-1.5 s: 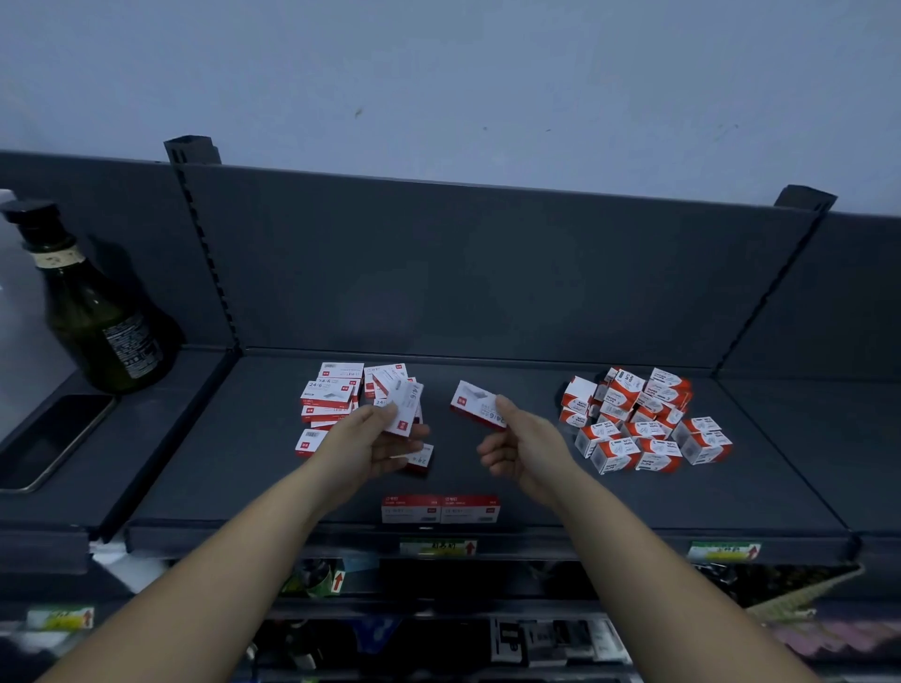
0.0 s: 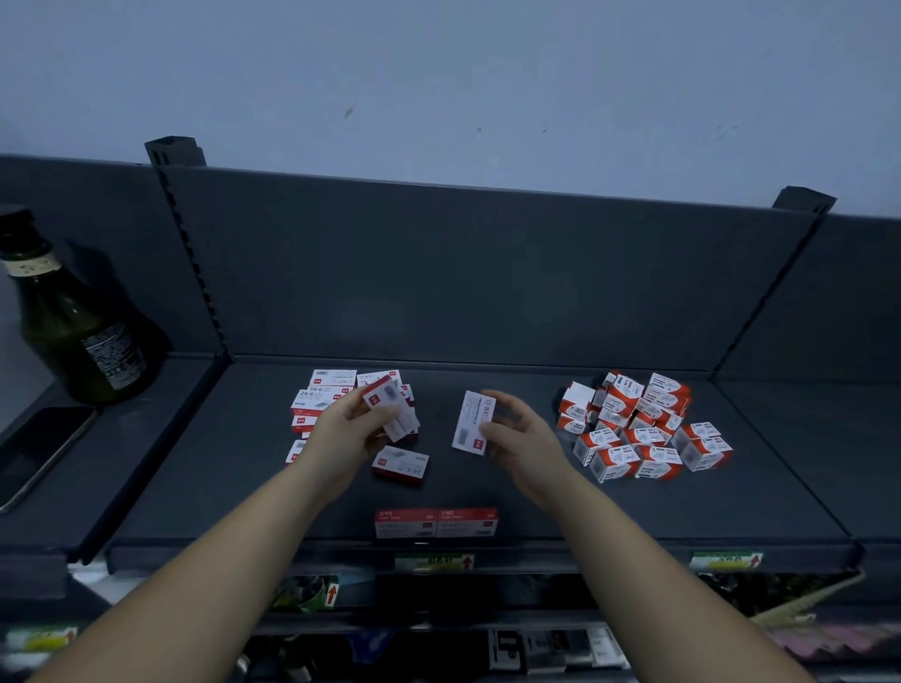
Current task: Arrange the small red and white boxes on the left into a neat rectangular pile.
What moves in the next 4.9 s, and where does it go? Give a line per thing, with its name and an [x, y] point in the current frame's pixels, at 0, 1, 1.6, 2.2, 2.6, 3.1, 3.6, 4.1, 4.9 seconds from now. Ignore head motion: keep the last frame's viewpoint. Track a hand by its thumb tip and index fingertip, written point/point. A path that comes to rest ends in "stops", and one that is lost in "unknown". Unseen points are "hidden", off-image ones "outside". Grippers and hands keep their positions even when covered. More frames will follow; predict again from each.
small red and white box: [391, 407] [431, 423] [425, 440] [409, 482] [406, 494] [412, 502] stops
small red and white box: [473, 423] [489, 430] [483, 446] [470, 490] [466, 494] [466, 503] stops
left hand: [394, 411]/[399, 397] [416, 431]/[424, 406] [405, 420]/[417, 423] [396, 474]/[403, 467] [393, 491]/[407, 483] [393, 502]/[416, 493] [410, 534]/[423, 493] stops
right hand: [478, 428]/[475, 398] [487, 438]/[481, 412] [482, 453]/[474, 431] [468, 493]/[458, 478] [470, 487]/[459, 483] [475, 499]/[461, 496] [467, 506]/[458, 497] [469, 526]/[457, 499] [466, 527]/[451, 497]

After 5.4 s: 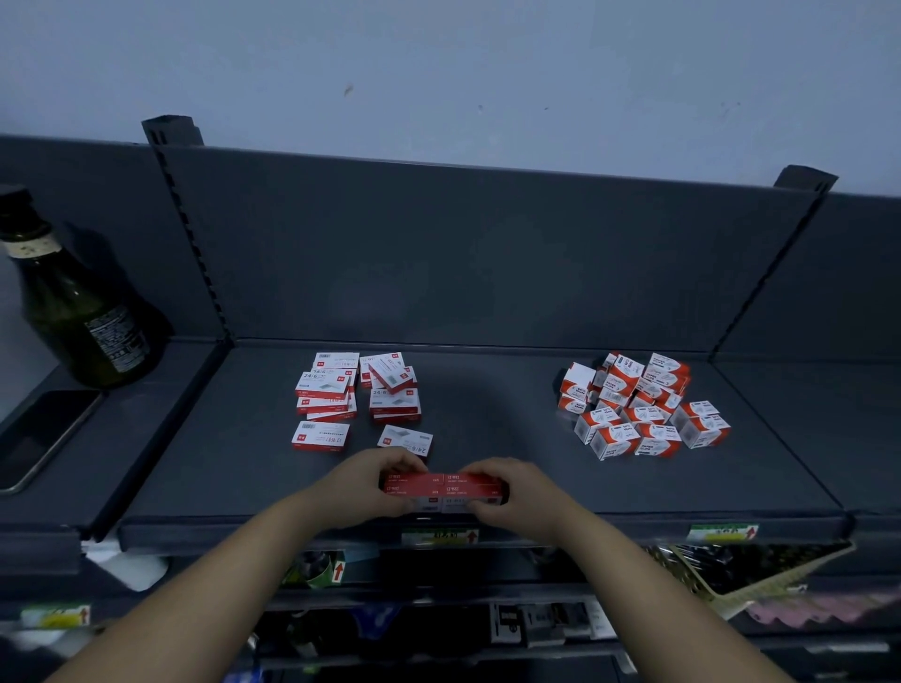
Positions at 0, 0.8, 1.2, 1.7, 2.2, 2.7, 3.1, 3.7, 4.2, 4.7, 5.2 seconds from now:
small red and white box: [322, 384] [322, 384] [327, 378] [320, 386] [353, 393] [411, 389] [431, 389] [437, 395] [423, 392] [428, 392] [424, 400]
small red and white box: [396, 399] [396, 399] [396, 399] [397, 403] [426, 404] [467, 397] [486, 390] [485, 401] [485, 394] [484, 396] [478, 405]
left hand: [422, 506]/[430, 473] [325, 410]/[332, 388] [318, 384]/[318, 360] [325, 390]/[319, 370] [362, 396]/[363, 387] [398, 400]/[407, 375] [423, 411]/[427, 372] [425, 375]/[432, 399] [412, 366]/[421, 395] [414, 364]/[429, 397] [417, 390]/[420, 389]
right hand: [469, 503]/[456, 476] [432, 418]/[425, 404] [404, 406]/[419, 391] [400, 415]/[422, 399] [438, 413]/[451, 397] [479, 406]/[488, 392] [500, 397]/[501, 380] [501, 391]/[488, 395] [505, 371]/[480, 406] [502, 380]/[488, 397] [484, 400]/[473, 400]

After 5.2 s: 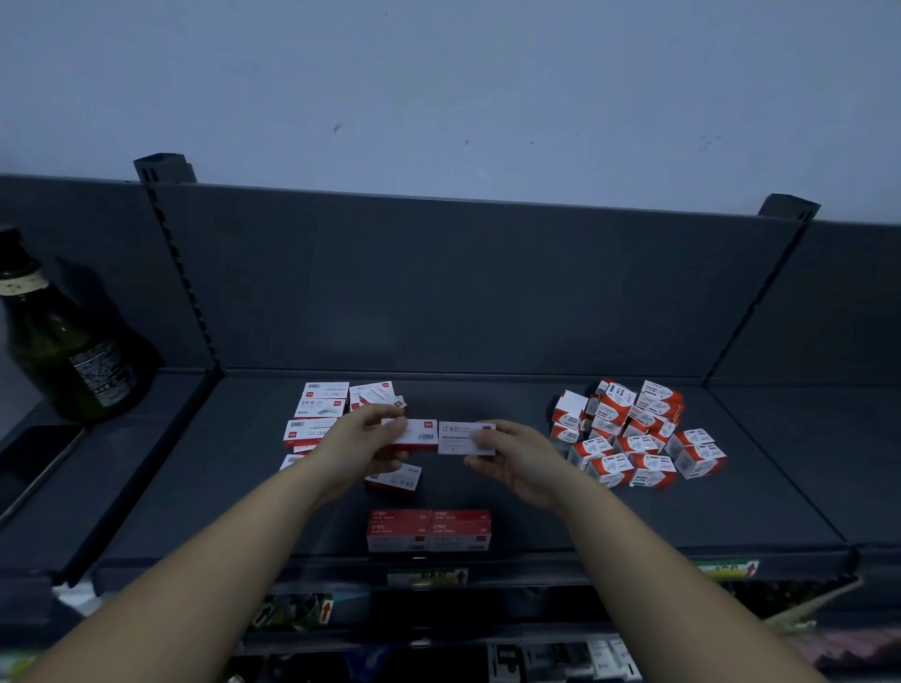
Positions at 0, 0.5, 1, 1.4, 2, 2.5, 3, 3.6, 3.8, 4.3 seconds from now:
small red and white box: [410, 434] [406, 446] [401, 452] [398, 454] [402, 479] [398, 498] [404, 502] stops
small red and white box: [466, 438] [461, 446] [468, 442] [458, 452] [464, 482] [467, 498] [461, 502] stops
left hand: [404, 423]/[408, 421] [391, 450]/[406, 433] [380, 444]/[400, 439] [382, 446]/[399, 439] [391, 456]/[403, 456] [387, 492]/[396, 491] [393, 496]/[404, 496] stops
right hand: [472, 433]/[461, 433] [469, 446]/[463, 435] [476, 444]/[471, 431] [465, 453]/[459, 442] [471, 488]/[469, 475] [468, 494]/[464, 493] [469, 500]/[455, 502] stops

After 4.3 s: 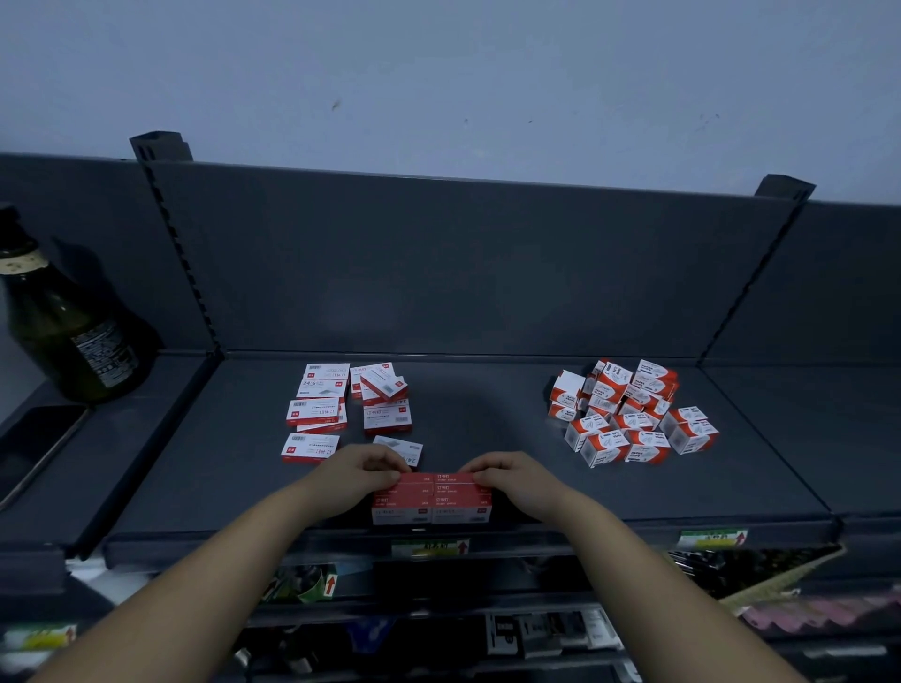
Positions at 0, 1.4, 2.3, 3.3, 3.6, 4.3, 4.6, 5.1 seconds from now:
small red and white box: [321, 387] [321, 387] [322, 388] [362, 371] [390, 375] [426, 388] [421, 385] [411, 388]
small red and white box: [383, 382] [383, 382] [378, 380] [412, 380] [444, 381] [481, 394] [473, 390] [468, 391]
left hand: [398, 474]/[408, 474] [318, 393]/[317, 368] [323, 389]/[306, 376] [350, 369]/[351, 354] [380, 373]/[381, 359] [408, 407]/[415, 365] [405, 408]/[412, 368] [399, 411]/[399, 373]
right hand: [473, 475]/[457, 478] [402, 407]/[405, 396] [383, 386]/[397, 377] [423, 388]/[426, 367] [456, 391]/[457, 368] [493, 402]/[492, 382] [485, 401]/[483, 381] [480, 399]/[477, 382]

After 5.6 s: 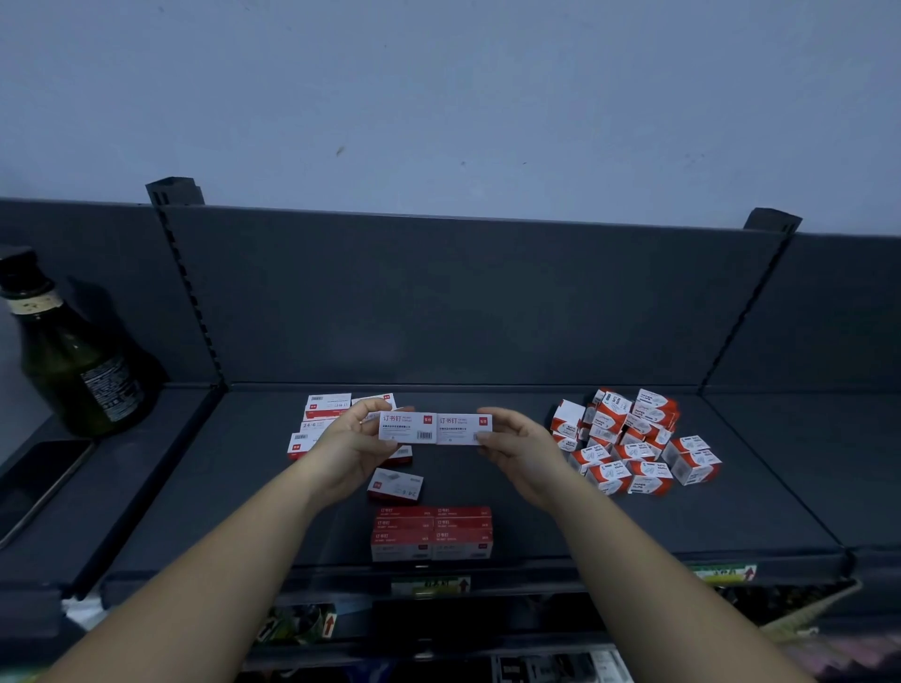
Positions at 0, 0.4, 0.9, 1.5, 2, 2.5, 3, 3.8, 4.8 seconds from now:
small red and white box: [407, 427] [407, 431] [411, 455] [407, 491] [409, 499] stops
small red and white box: [465, 430] [464, 433] [464, 467] [461, 494] [463, 498] [465, 493] [462, 501] stops
left hand: [394, 451]/[395, 414] [397, 447]/[396, 420] [405, 459]/[411, 432] [403, 488]/[403, 478] [397, 499]/[402, 486] [392, 500]/[398, 488] [383, 498]/[400, 494] [377, 501]/[402, 495] [309, 438]/[323, 411]
right hand: [476, 437]/[475, 416] [475, 440]/[474, 421] [475, 481]/[459, 455] [464, 492]/[455, 482] [465, 497]/[457, 487] [464, 490]/[460, 486] [464, 491]/[450, 497] [463, 493]/[449, 499] [429, 443]/[427, 415]

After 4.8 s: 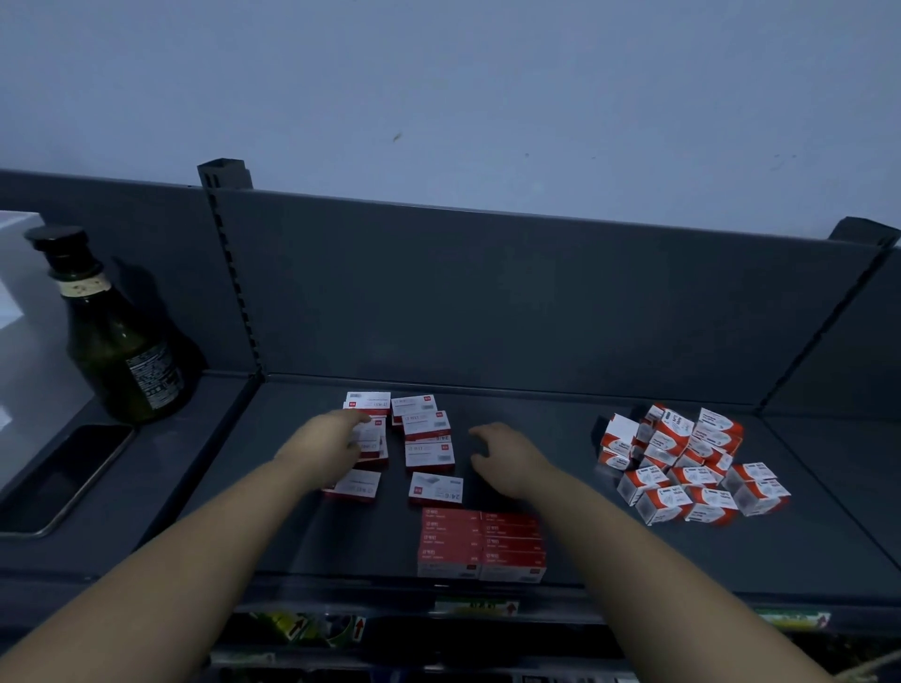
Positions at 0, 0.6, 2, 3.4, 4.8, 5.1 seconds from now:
small red and white box: [367, 400] [367, 400] [372, 406] [463, 444] [452, 468] [450, 492]
small red and white box: [425, 423] [425, 423] [435, 430] [521, 453] [514, 476] [513, 497]
left hand: [352, 439]/[365, 411] [359, 424]/[362, 401] [363, 416]/[364, 395] [465, 448]/[460, 415] [438, 449]/[451, 450] [438, 480]/[451, 479]
right hand: [475, 452]/[472, 422] [446, 444]/[444, 414] [438, 444]/[441, 417] [524, 471]/[523, 442] [526, 478]/[521, 456] [525, 505]/[519, 487]

